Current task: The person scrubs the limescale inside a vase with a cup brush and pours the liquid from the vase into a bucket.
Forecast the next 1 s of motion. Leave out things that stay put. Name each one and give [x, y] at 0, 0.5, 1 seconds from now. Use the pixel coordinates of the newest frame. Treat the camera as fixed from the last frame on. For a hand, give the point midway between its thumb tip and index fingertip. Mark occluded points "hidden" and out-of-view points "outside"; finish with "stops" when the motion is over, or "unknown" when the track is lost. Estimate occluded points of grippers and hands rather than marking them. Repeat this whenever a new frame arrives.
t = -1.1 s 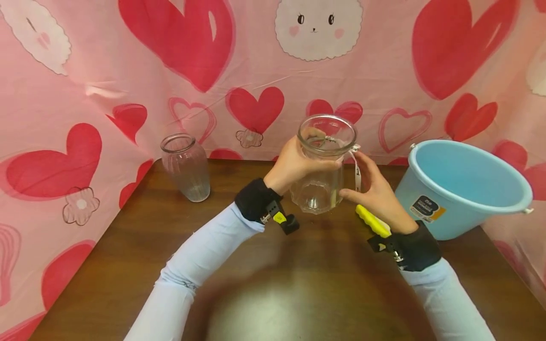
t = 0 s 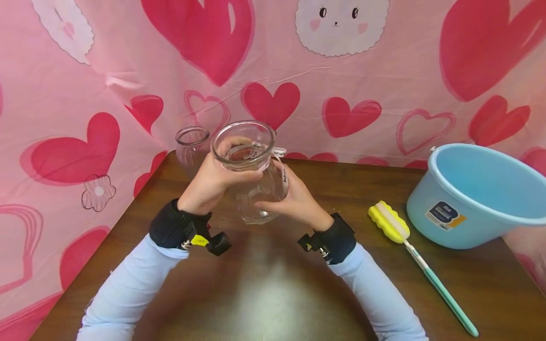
clear glass vase with white ribbon: [251, 174] [197, 188] [168, 208]
left hand: [256, 158] [199, 172] [169, 194]
right hand: [260, 182] [209, 195] [179, 214]

